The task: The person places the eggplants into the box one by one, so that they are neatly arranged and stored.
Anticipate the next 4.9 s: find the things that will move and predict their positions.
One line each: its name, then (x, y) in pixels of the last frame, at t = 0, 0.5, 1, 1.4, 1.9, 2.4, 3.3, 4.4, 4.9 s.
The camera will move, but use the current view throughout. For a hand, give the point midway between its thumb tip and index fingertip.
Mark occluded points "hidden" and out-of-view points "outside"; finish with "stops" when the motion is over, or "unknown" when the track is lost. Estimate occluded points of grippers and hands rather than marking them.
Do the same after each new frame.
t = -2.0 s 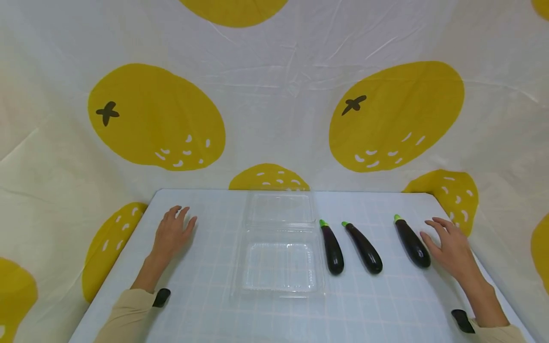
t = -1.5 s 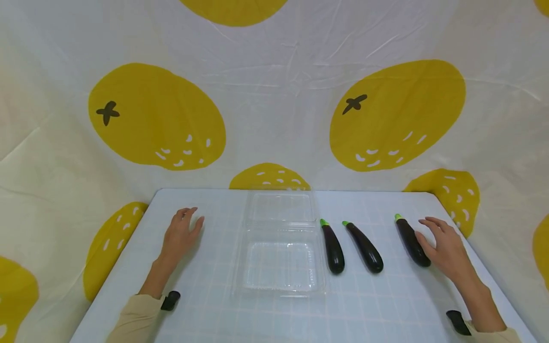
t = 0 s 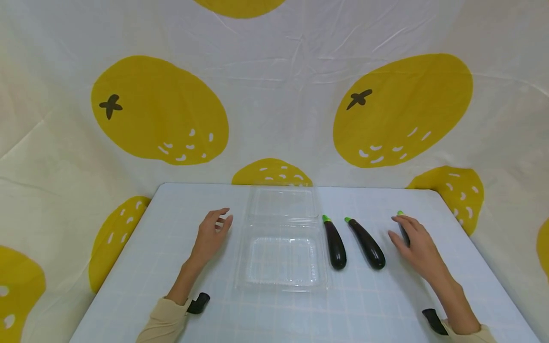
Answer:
dark purple eggplant: (366, 243) (366, 243) (366, 243) (366, 243) (366, 241) (367, 241) (360, 230) (330, 223) (315, 225)
left hand: (228, 215) (236, 219) (241, 221) (244, 224) stops
right hand: (393, 228) (381, 231) (372, 235) (368, 237) (368, 241) (369, 242) (364, 233) (335, 229) (318, 230)

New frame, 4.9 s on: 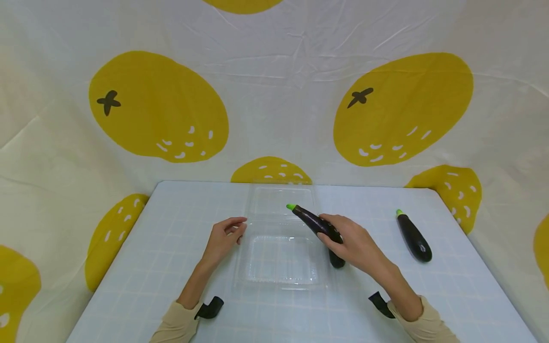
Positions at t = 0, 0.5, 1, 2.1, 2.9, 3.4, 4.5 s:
dark purple eggplant: (316, 224) (300, 232) (291, 244) (285, 268) (285, 274) stops
right hand: (319, 229) (304, 237) (294, 248) (287, 270) (287, 276) (290, 269) (317, 239)

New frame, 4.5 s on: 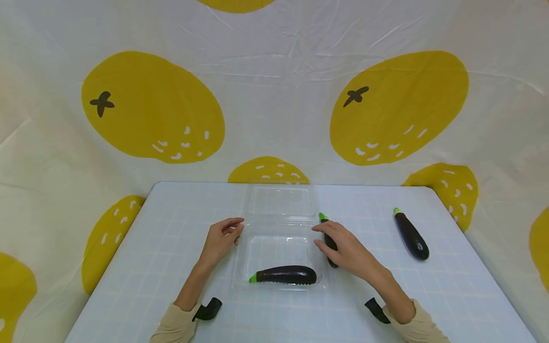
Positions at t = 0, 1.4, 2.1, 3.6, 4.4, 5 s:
dark purple eggplant: (330, 241) (330, 241) (331, 240) (338, 239) (335, 226) (318, 224)
right hand: (314, 239) (331, 238) (333, 239) (341, 242) (338, 230) (321, 229)

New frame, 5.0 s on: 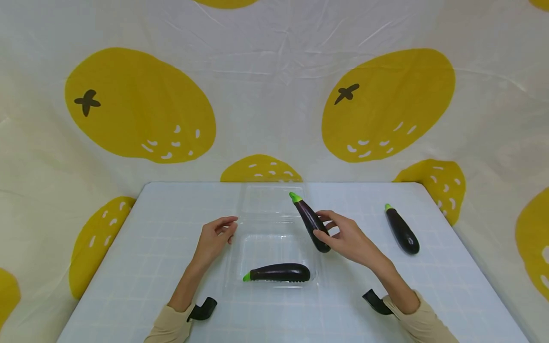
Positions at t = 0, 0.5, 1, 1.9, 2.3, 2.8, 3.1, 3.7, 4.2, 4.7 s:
dark purple eggplant: (311, 222) (296, 228) (286, 237) (280, 248) (278, 251) stops
right hand: (314, 227) (298, 232) (289, 241) (283, 250) (283, 252) (282, 255) (282, 253) (285, 250) (295, 243) (310, 235)

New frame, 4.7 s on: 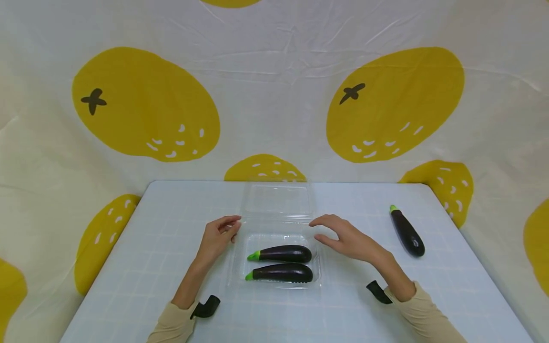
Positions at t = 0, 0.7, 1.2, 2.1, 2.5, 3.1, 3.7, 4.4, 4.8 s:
right hand: (313, 235) (341, 224) (360, 220) (388, 221) (396, 226) (400, 230) (402, 231) stops

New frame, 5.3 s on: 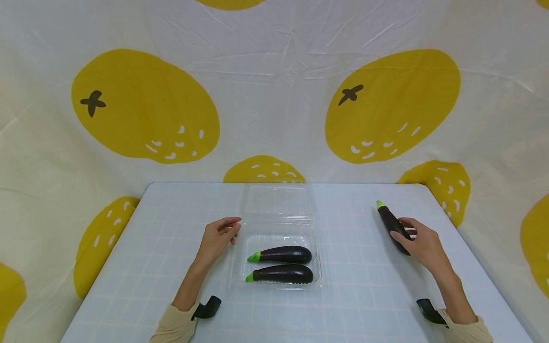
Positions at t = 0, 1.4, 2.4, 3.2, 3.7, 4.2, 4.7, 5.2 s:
dark purple eggplant: (394, 227) (359, 220) (327, 224) (304, 225) (292, 229) (286, 234) (283, 236) (283, 238)
right hand: (397, 229) (363, 223) (329, 227) (306, 229) (295, 233) (288, 238) stops

